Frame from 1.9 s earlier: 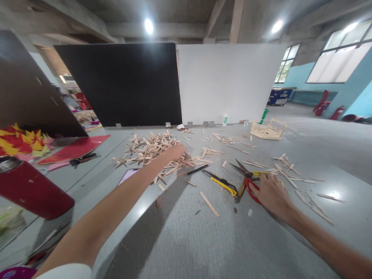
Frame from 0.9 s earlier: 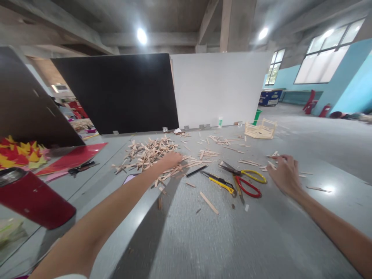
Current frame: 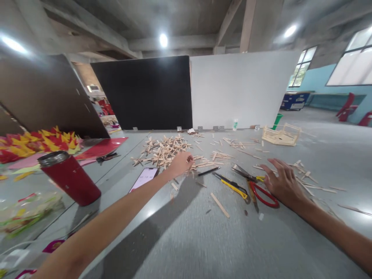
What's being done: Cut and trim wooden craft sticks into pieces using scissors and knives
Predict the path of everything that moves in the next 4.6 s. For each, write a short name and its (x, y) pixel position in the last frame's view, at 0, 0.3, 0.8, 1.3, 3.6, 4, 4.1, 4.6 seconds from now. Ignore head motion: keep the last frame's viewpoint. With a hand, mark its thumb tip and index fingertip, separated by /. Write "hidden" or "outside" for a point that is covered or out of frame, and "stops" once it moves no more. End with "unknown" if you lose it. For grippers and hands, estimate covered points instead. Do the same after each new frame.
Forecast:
wooden craft stick: hidden hidden hidden (205, 157) (212, 193) stops
left hand: (198, 163)/(197, 159) (200, 164)/(200, 160) (205, 161)/(203, 157) (203, 157)/(204, 159) (203, 190)/(210, 185) (194, 209)/(206, 205) (192, 210)/(205, 206) (203, 226)/(215, 223)

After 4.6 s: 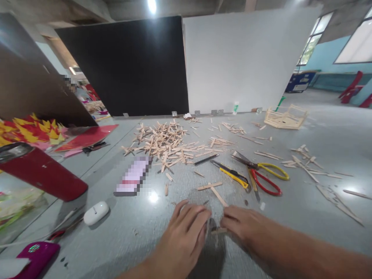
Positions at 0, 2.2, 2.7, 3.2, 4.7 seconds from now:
black pen: (206, 160) (206, 160) (206, 160) (206, 160) (247, 207)
wooden craft stick: (221, 230) (232, 220) (232, 220) (232, 220) (218, 225)
left hand: (199, 221)/(213, 218) (205, 229)/(218, 219) (206, 228)/(217, 221) (209, 233)/(216, 230) (214, 249)/(218, 238)

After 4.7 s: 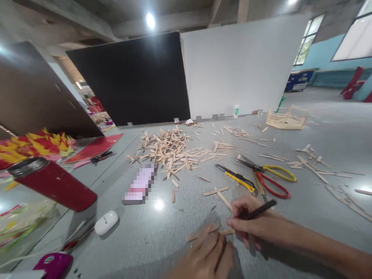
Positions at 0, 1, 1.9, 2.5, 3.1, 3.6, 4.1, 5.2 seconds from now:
black pen: (256, 212) (260, 213) (258, 214) (258, 214) (258, 214) (258, 213) (259, 213) (265, 206)
wooden craft stick: (228, 232) (223, 230) (222, 230) (223, 231) (224, 232) (225, 231) (225, 231) (200, 202)
left hand: (226, 258)/(229, 246) (225, 263)/(228, 245) (225, 261)/(228, 244) (224, 263)/(227, 243) (225, 262)/(228, 245) (225, 261)/(227, 244) (224, 261)/(228, 244) (205, 206)/(203, 205)
right hand: (221, 225)/(238, 229) (224, 219)/(246, 233) (225, 220)/(248, 233) (225, 220)/(248, 231) (229, 219)/(249, 224) (232, 219)/(250, 224) (234, 219)/(251, 223) (227, 206)/(241, 214)

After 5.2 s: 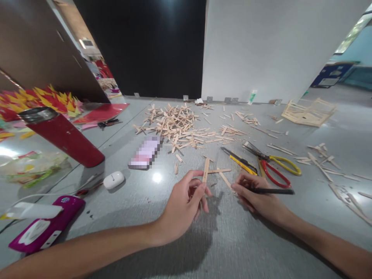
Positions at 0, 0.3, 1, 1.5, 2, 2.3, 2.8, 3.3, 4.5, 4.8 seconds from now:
black pen: (266, 191) (263, 204) (265, 213) (259, 208) (258, 206) (256, 205) (256, 205) (255, 200) (254, 196) (254, 196)
wooden craft stick: (205, 175) (209, 186) (217, 201) (218, 201) (219, 201) (219, 203) (218, 203) (219, 212) (226, 205) (226, 206)
left hand: (208, 181)/(206, 180) (219, 193)/(210, 190) (229, 213)/(220, 209) (232, 211)/(222, 201) (232, 212)/(222, 202) (231, 211)/(223, 202) (230, 213)/(222, 203) (219, 210)/(211, 206) (218, 223)/(224, 220) (213, 219)/(225, 220)
right hand: (228, 184)/(240, 193) (232, 192)/(232, 190) (227, 198)/(232, 207) (223, 191)/(232, 209) (222, 190)/(232, 207) (222, 191)/(229, 208) (221, 192)/(232, 211) (221, 185)/(227, 199) (222, 191)/(238, 209) (223, 191)/(239, 209)

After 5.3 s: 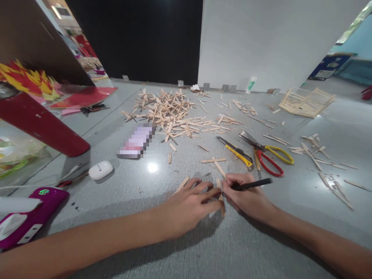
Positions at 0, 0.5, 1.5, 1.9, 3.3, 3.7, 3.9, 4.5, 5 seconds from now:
black pen: (249, 185) (248, 186) (248, 187) (234, 143) (222, 123) stops
yellow utility knife: (237, 153) (237, 153) (237, 153) (237, 153) (266, 154) (280, 183) (267, 198) (262, 189) (260, 188)
wooden craft stick: (220, 195) (220, 195) (221, 194) (217, 192) (215, 189) (215, 186) (216, 185) (221, 193) (221, 194)
left hand: (203, 207)/(219, 208) (202, 206)/(219, 207) (202, 206)/(219, 207) (202, 205)/(218, 206) (209, 206)/(216, 196) (209, 204)/(218, 190) (211, 206)/(219, 188) (216, 219)/(224, 194) (217, 224)/(225, 198)
right hand: (218, 182)/(236, 196) (219, 185)/(237, 194) (219, 186)/(238, 196) (248, 153)/(246, 137) (240, 155)/(243, 161) (231, 171)/(235, 180) (227, 178)/(227, 184) (221, 180)/(228, 193) (219, 180)/(227, 193)

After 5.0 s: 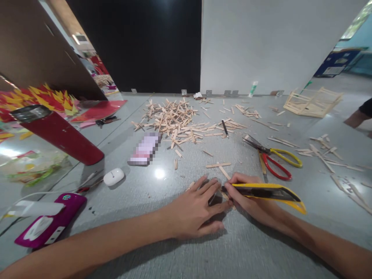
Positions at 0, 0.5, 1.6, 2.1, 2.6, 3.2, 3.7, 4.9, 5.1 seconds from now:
yellow utility knife: (265, 192) (264, 194) (266, 212) (269, 205) (273, 198) (267, 194) (266, 193) (269, 207) (270, 206)
left hand: (223, 229)/(231, 203) (225, 229)/(232, 203) (219, 215)/(229, 199) (220, 215)/(231, 198) (219, 218)/(230, 200) (220, 217)/(232, 199) stops

